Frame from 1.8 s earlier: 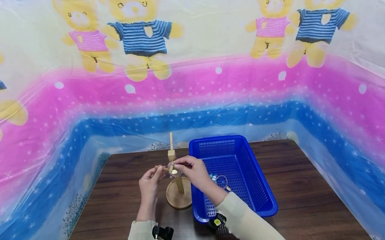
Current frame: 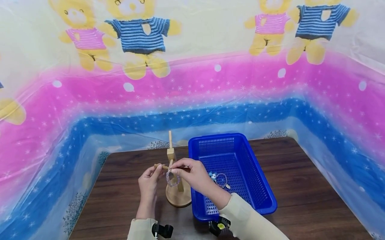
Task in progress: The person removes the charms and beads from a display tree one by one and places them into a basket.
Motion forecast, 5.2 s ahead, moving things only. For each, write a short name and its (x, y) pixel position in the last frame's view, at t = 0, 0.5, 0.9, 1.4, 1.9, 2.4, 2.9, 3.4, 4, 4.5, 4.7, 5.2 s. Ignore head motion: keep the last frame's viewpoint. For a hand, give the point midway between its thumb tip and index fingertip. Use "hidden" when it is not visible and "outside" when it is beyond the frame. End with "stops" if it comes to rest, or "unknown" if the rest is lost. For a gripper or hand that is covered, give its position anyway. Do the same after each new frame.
pale purple bead bracelet with gold charm: (173, 178) (177, 179) (188, 175) (198, 171) (205, 167) (208, 164) (211, 166) (211, 165) (212, 164) (213, 166) (214, 165) (216, 168)
right hand: (169, 166) (173, 167) (183, 165) (193, 163) (200, 159) (203, 156) (205, 160) (206, 158) (207, 158) (208, 159) (211, 160) (214, 161)

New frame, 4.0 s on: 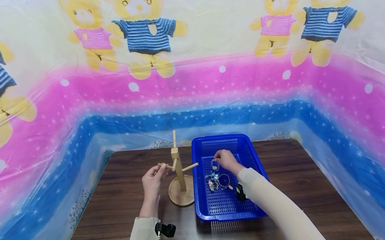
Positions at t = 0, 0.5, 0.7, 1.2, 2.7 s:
right hand: (210, 158) (211, 160) (214, 160) (217, 162) unknown

